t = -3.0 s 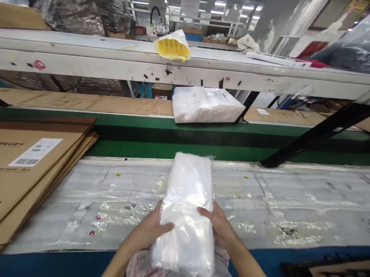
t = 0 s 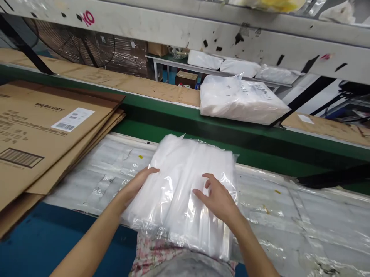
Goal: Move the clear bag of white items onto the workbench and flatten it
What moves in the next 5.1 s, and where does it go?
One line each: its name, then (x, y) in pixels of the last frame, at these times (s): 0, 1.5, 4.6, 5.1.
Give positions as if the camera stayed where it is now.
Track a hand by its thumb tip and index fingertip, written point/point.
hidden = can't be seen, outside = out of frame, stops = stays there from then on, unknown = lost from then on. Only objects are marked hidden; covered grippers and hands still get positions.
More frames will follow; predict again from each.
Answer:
long white packet with yellow end: (272, 5) (272, 5) (272, 5) (244, 28)
right hand: (197, 188)/(203, 175) (227, 217)/(234, 209) unknown

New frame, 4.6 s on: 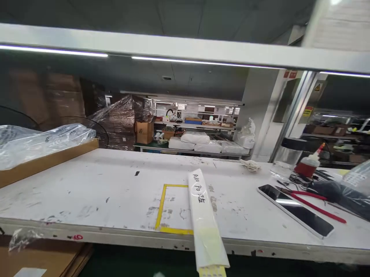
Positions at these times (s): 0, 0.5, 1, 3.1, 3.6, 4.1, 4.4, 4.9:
clear plastic bag of white items: hidden hidden outside (147, 185) (172, 187) (179, 190) (178, 188) (179, 187)
long white packet with yellow end: (205, 219) (209, 220) (256, 194) hidden hidden hidden (267, 140) (267, 140)

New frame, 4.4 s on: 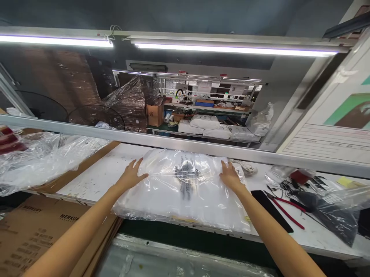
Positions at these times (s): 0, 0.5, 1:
left hand: (148, 173)/(141, 159) (143, 166)/(141, 162) (136, 165)/(135, 167)
right hand: (223, 174)/(222, 162) (208, 176)/(206, 167) (192, 191)/(189, 178)

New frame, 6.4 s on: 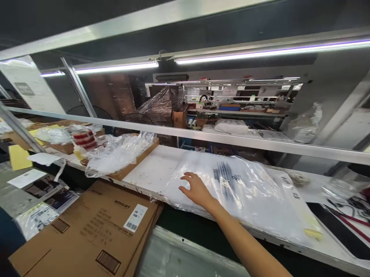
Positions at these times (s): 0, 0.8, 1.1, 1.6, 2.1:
right hand: (180, 187)/(180, 179) (193, 172)/(195, 172) (187, 181)/(191, 184) (186, 184)/(185, 186) (185, 182)/(189, 184)

